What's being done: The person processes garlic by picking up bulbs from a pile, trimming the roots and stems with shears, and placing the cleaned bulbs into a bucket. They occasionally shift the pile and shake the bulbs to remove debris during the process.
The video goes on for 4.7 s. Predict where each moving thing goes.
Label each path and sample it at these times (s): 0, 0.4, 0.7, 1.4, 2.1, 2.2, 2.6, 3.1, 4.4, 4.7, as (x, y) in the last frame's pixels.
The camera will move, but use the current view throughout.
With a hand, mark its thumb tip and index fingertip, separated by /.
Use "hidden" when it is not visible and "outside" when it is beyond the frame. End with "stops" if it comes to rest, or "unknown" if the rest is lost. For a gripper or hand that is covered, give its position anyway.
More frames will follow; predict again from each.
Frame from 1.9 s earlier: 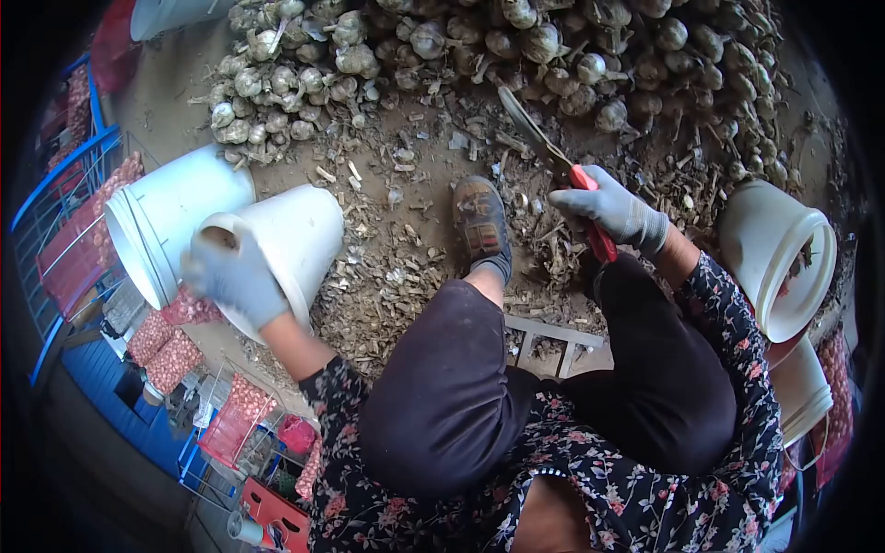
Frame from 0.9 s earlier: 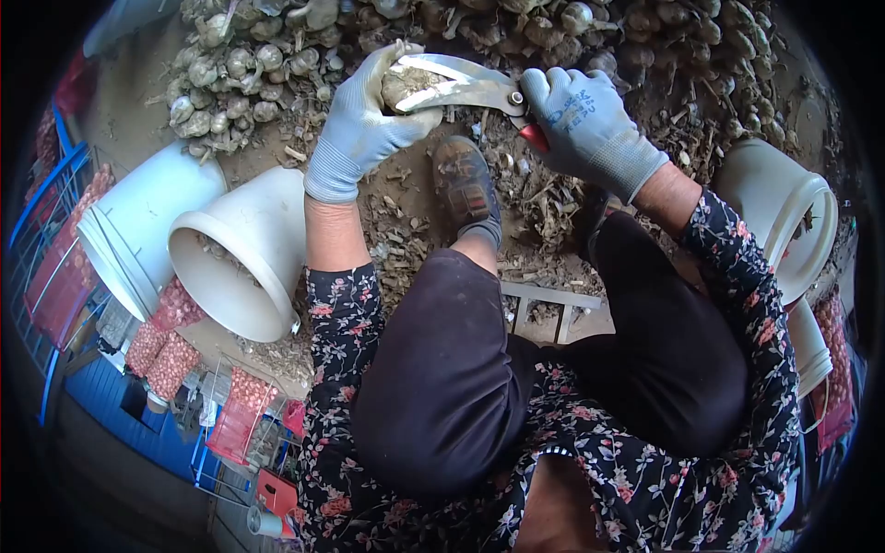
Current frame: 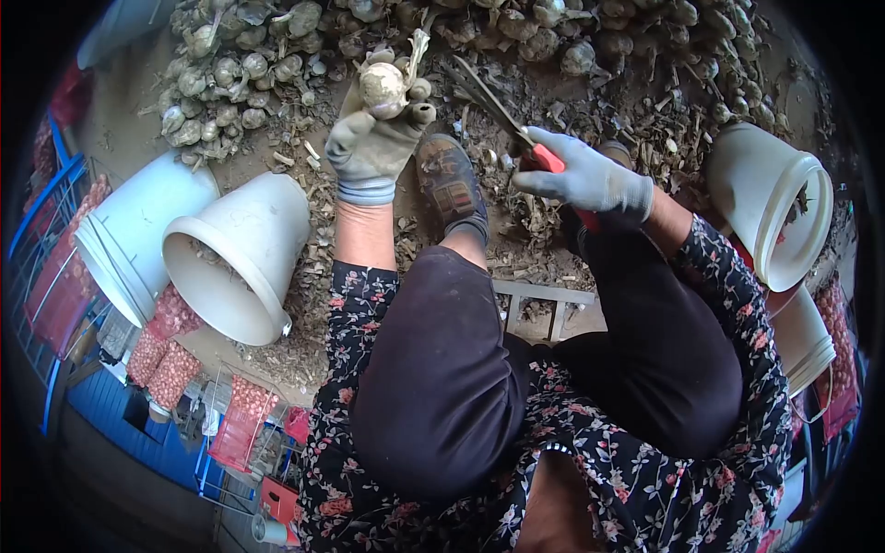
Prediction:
red-handled shears: (531, 144) (508, 136) (506, 133) (530, 133) (517, 102) (506, 82) (499, 72) (548, 81) (503, 129) (547, 118)
garlic bulb: hidden hidden hidden hidden (322, 27) (336, 35) (391, 39) (412, 58) (418, 95) hidden
left hand: (377, 111)/(389, 51) (365, 87)/(414, 73) (346, 87)/(417, 88) (208, 239)/(202, 231) (343, 32)/(322, 11) (362, 48)/(336, 14) (435, 64)/(385, 12) (453, 80)/(419, 40) (380, 88)/(407, 67) (176, 266)/(172, 268)
right hand: (518, 179)/(528, 155) (497, 176)/(507, 143) (497, 173)/(506, 139) (516, 170)/(532, 175) (518, 131)/(528, 106) (514, 110)/(523, 81) (510, 102)/(524, 66) (544, 102)/(558, 85) (485, 159)/(508, 159) (523, 150)/(535, 156)

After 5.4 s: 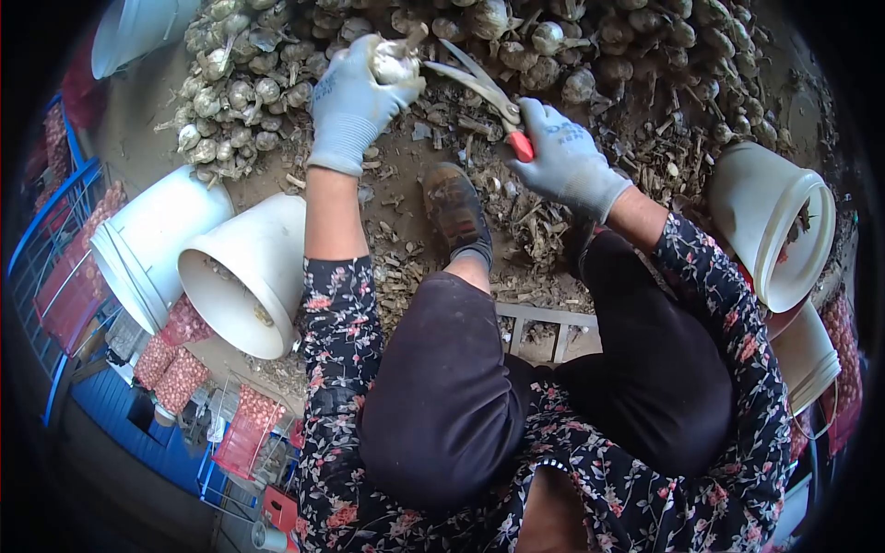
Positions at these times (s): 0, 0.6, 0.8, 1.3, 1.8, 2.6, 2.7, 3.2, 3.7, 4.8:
red-handled shears: (510, 115) (533, 149) (522, 147) (524, 145) (524, 146) (540, 145) (542, 147) (529, 150) (472, 97) (513, 112)
garlic bulb: (394, 64) (391, 90) (401, 93) (416, 110) (430, 118) (263, 262) (196, 339) hidden hidden hidden
small garlic bulb: hidden hidden hidden hidden hidden hidden hidden (331, 1) (386, 62) (412, 86)
left hand: (416, 80)/(383, 42) (400, 116)/(396, 68) (417, 130)/(394, 70) (454, 142)/(432, 89) (464, 154)/(438, 93) (293, 253)/(266, 235) (209, 311)/(187, 314) (357, 12)/(312, 5) (404, 76)/(362, 48) (432, 103)/(415, 63)
right hand: (507, 150)/(524, 118) (527, 183)/(548, 154) (520, 183)/(539, 149) (531, 173)/(547, 144) (530, 172)/(547, 140) (534, 181)/(548, 163) (536, 182)/(551, 165) (529, 179)/(544, 156) (456, 139)/(474, 138) (523, 144)/(543, 109)

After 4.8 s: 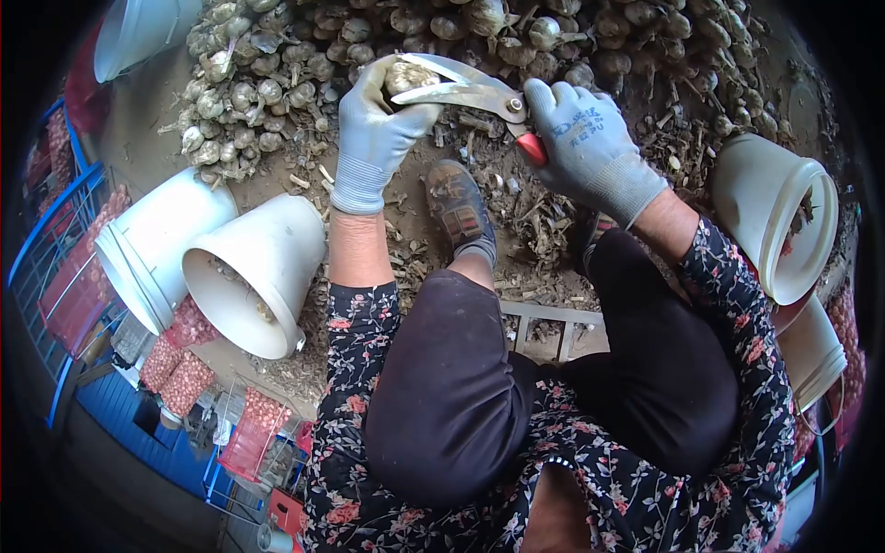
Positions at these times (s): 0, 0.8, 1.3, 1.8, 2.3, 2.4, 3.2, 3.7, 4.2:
red-handled shears: (512, 105) (561, 120) (558, 85) (562, 100) (550, 54) (538, 46) (539, 96) (558, 106) (548, 105)
small garlic bulb: (411, 82) (427, 60) (442, 67) (449, 104) hidden hidden hidden hidden hidden
garlic bulb: hidden outside (457, 18) (472, 52) (490, 72) (480, 77) (473, 118) (502, 125) (444, 106)
left hand: (430, 98)/(413, 59) (435, 6)/(430, 20) (451, 19)/(456, 25) (463, 70)/(462, 52) (492, 104)/(465, 42) (497, 113)/(481, 57) (496, 144)/(490, 82) (521, 158)/(503, 88) (483, 130)/(442, 77)
right hand: (522, 137)/(541, 102) (552, 150)/(569, 140) (550, 117)/(575, 97) (534, 121)/(554, 125) (513, 84)/(505, 94) (506, 92)/(502, 103) (512, 138)/(514, 144) (540, 147)/(536, 147) (580, 144)/(572, 101)

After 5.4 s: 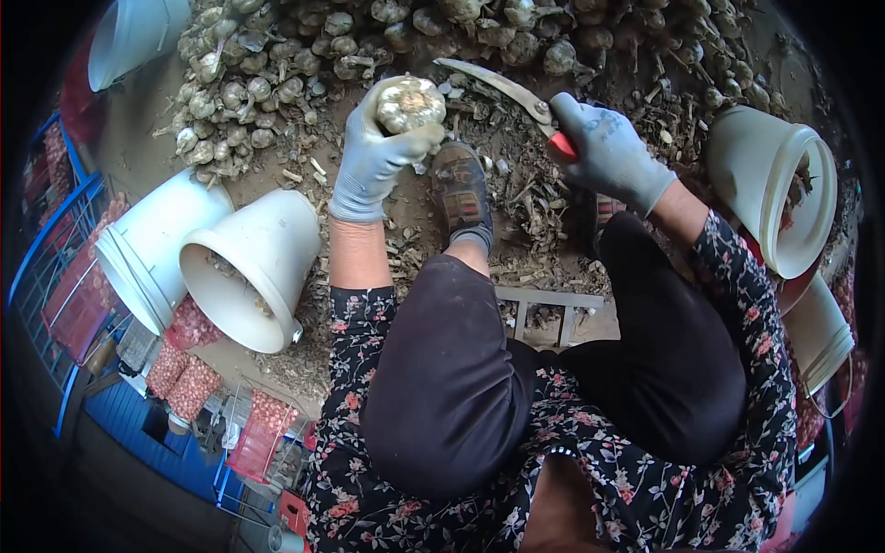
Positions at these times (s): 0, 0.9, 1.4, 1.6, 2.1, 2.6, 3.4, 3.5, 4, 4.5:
red-handled shears: (542, 112) (560, 126) (559, 134) (560, 134) (530, 104) (510, 101) (517, 120) (516, 126) (522, 128) (524, 161)
garlic bulb: (411, 106) (305, 181) hidden hidden hidden hidden hidden hidden hidden hidden
garlic bulb: hidden hidden hidden (385, 11) (400, 63) (401, 83) (430, 101) (429, 104) (419, 129) (437, 179)
left hand: (446, 141)/(427, 90) (329, 198)/(299, 160) (279, 109)/(272, 96) (399, 20)/(365, 5) (398, 69)/(401, 41) (419, 95)/(405, 66) (457, 122)/(429, 71) (455, 125)/(429, 69) (436, 157)/(441, 97) (449, 214)/(479, 126)
right hand: (544, 145)/(559, 118) (557, 153)/(566, 129) (559, 156)/(570, 139) (562, 156)/(572, 139) (537, 136)/(542, 108) (520, 134)/(532, 114) (526, 150)/(541, 119) (528, 155)/(540, 124) (538, 150)/(539, 112) (541, 176)/(537, 147)

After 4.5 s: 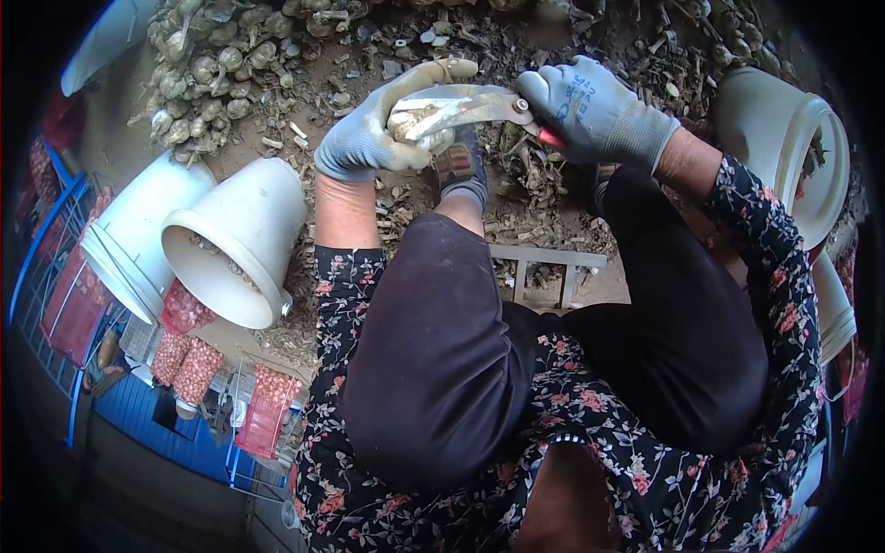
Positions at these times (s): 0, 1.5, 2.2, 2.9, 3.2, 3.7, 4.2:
red-handled shears: (519, 106) (509, 59) (530, 22) (539, 75) (518, 76) (531, 86) (549, 83)
garlic bulb: hidden (396, 34) (483, 56) (418, 51) (420, 50) (420, 78) (204, 287)
left hand: (432, 163)/(465, 68) (428, 48)/(388, 19) (481, 98)/(469, 24) (457, 70)/(418, 26) (457, 71)/(407, 26) (455, 97)/(432, 55) (201, 270)/(187, 275)
right hand: (538, 123)/(533, 91) (507, 103)/(521, 74) (525, 30)/(485, 46) (554, 103)/(557, 64) (535, 108)/(537, 62) (540, 114)/(551, 88) (552, 109)/(564, 95)

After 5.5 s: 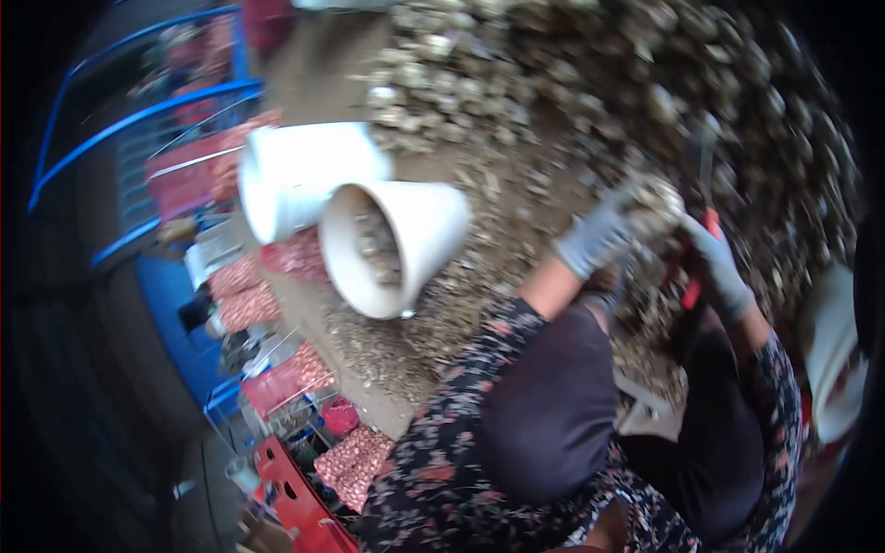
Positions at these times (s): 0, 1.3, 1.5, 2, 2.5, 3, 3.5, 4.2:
red-handled shears: (708, 207) (705, 196) (704, 230) (683, 241) (680, 245) (690, 251) (659, 267) (693, 251)
garlic bulb: (653, 206) (643, 197) (626, 173) (632, 193) (631, 200) (625, 220) (612, 247) hidden
left hand: (654, 212)/(666, 203) (663, 217)/(662, 194) (646, 193)/(636, 160) (646, 217)/(641, 184) (645, 224)/(644, 195) (635, 246)/(641, 218) (612, 262)/(614, 225) (620, 127)/(598, 133)
right hand: (682, 217)/(671, 216) (686, 220)/(680, 222) (697, 253)/(706, 235) (682, 267)/(695, 240) (674, 278)/(690, 245) (686, 281)/(698, 265) (668, 288)/(680, 271) (683, 276)/(695, 269)

